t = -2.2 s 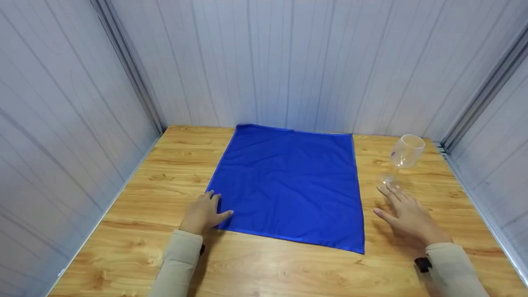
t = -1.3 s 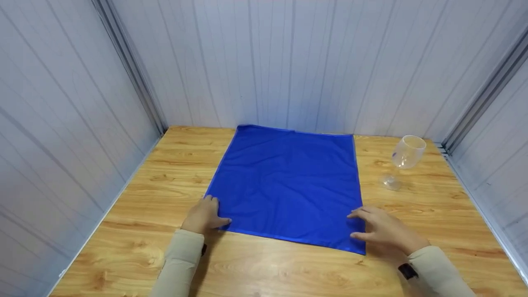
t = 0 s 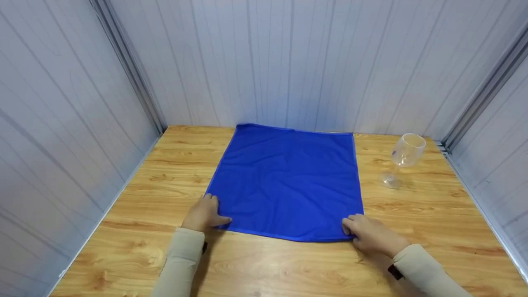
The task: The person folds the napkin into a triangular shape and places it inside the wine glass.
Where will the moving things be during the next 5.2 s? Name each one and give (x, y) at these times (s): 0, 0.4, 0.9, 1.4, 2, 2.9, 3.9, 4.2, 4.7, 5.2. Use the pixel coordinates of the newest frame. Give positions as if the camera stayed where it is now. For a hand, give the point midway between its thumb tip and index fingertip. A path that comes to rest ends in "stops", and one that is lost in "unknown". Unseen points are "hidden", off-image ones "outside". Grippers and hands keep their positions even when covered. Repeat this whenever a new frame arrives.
right hand: (351, 234) (348, 233) (348, 238) (351, 244) (342, 234) (315, 194) unknown

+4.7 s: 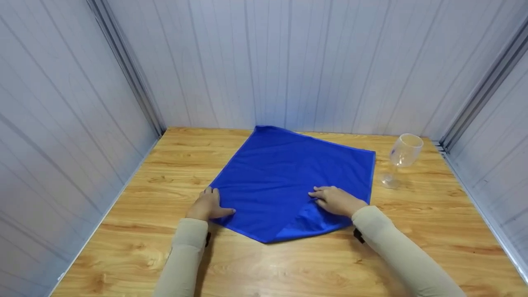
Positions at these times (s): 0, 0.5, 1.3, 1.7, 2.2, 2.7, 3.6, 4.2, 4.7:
right hand: (310, 196) (310, 198) (310, 203) (310, 207) (309, 209) (314, 214) (307, 185) (301, 175) (314, 190)

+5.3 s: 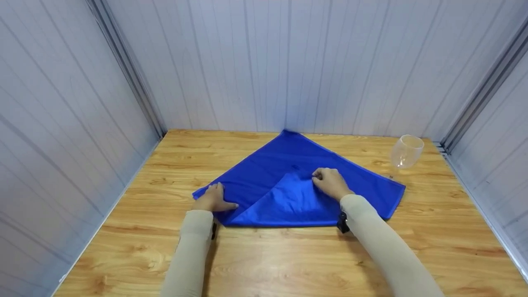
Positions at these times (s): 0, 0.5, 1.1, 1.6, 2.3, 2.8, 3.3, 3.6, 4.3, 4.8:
blue satin napkin: (299, 190) (299, 190) (298, 190) (302, 196) (306, 202) (310, 208) (311, 210) (310, 210) (310, 206) (311, 202)
right hand: (310, 177) (312, 182) (313, 182) (316, 188) (321, 196) (326, 203) (326, 208) (323, 206) (321, 190) (318, 178)

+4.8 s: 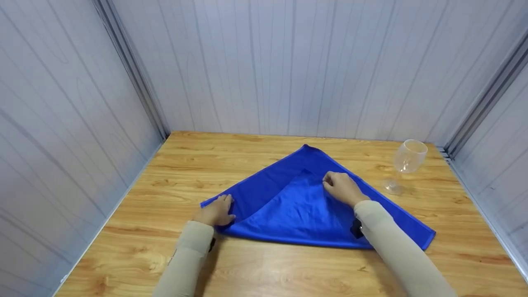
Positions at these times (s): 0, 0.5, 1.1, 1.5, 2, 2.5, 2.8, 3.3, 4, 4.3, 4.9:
blue satin napkin: (313, 205) (313, 206) (312, 206) (313, 203) (313, 203) (313, 204) (315, 206) (315, 211) stops
left hand: (230, 205) (230, 207) (229, 206) (228, 203) (231, 203) (230, 205) (231, 207) (231, 212) (230, 217) stops
right hand: (321, 182) (323, 189) (325, 184) (327, 173) (329, 180) (329, 182) (330, 185) (332, 190) (335, 195) (335, 192) (337, 183)

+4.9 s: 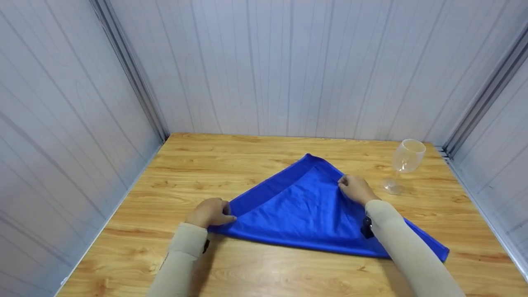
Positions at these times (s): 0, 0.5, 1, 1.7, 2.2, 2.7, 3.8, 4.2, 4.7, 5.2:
right hand: (336, 183) (337, 182) (341, 187) (341, 177) (341, 183) (342, 186) (344, 180) stops

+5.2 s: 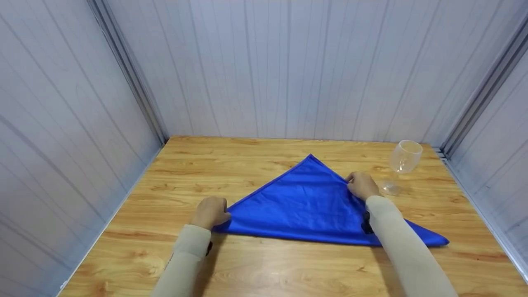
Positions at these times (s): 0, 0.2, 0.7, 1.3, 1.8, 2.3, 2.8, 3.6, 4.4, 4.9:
left hand: (223, 214) (222, 214) (221, 212) (221, 211) (219, 209) (223, 210) (252, 213) (292, 233) (300, 234) (296, 227)
right hand: (345, 181) (345, 175) (349, 180) (350, 181) (350, 181) (353, 183) (354, 191) (343, 195) stops

